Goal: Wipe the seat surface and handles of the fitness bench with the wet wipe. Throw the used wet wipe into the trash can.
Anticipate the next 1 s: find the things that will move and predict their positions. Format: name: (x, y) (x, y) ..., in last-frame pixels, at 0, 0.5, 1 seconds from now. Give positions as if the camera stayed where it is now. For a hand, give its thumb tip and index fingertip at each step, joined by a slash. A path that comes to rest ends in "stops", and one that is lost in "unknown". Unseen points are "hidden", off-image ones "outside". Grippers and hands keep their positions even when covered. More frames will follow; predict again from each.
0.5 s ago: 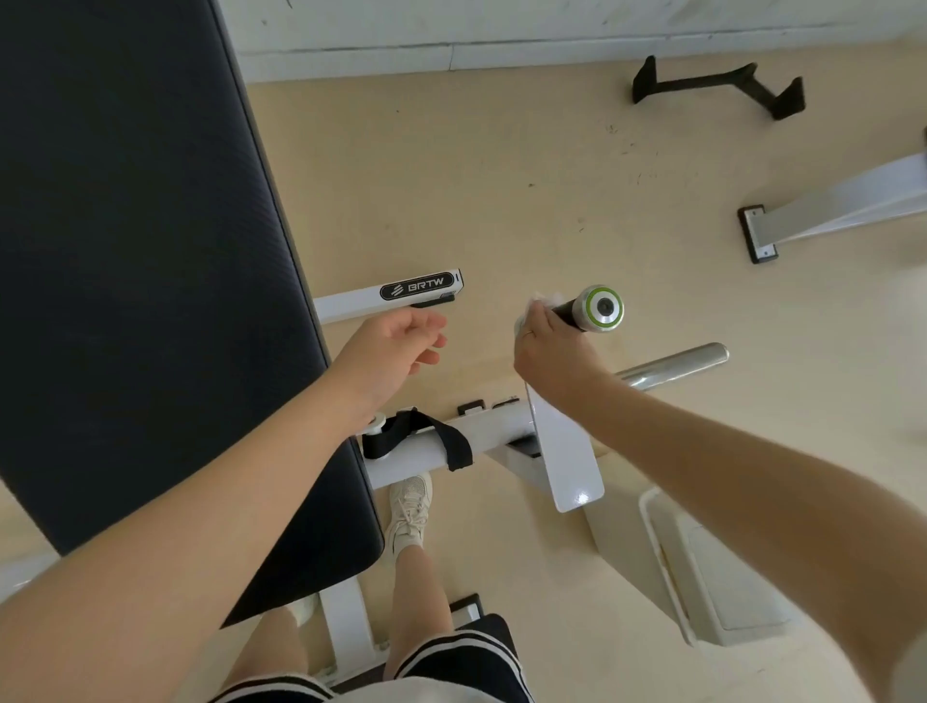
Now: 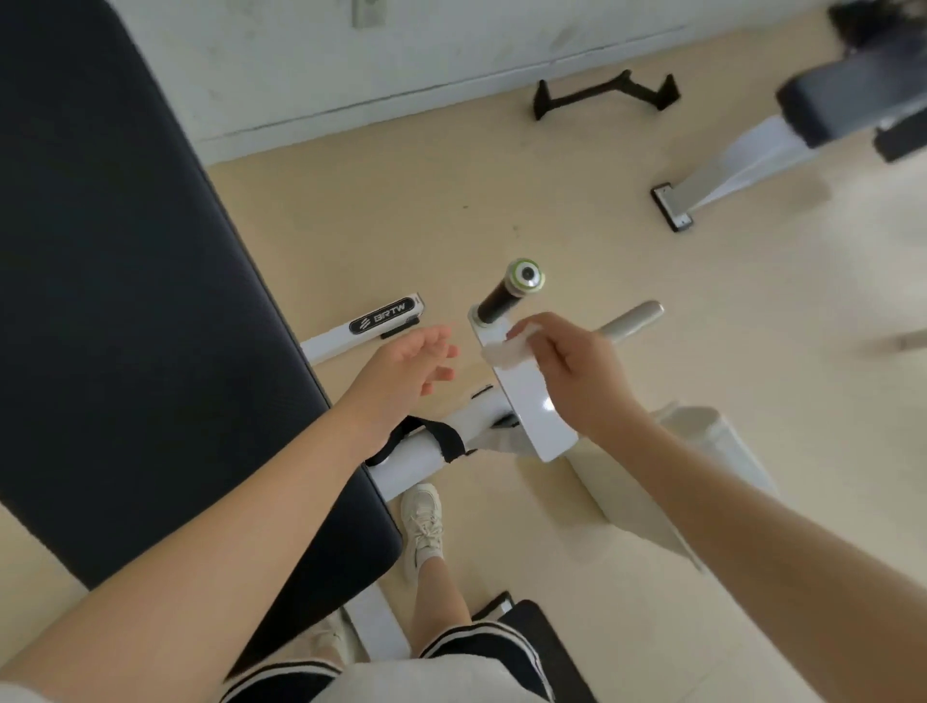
white wet wipe: (508, 351) (658, 489) (897, 501)
left hand: (444, 339)/(462, 329) (650, 480)/(654, 471) (889, 505)/(904, 505)
right hand: (536, 336)/(514, 339) (672, 473)/(681, 468) (888, 496)/(881, 493)

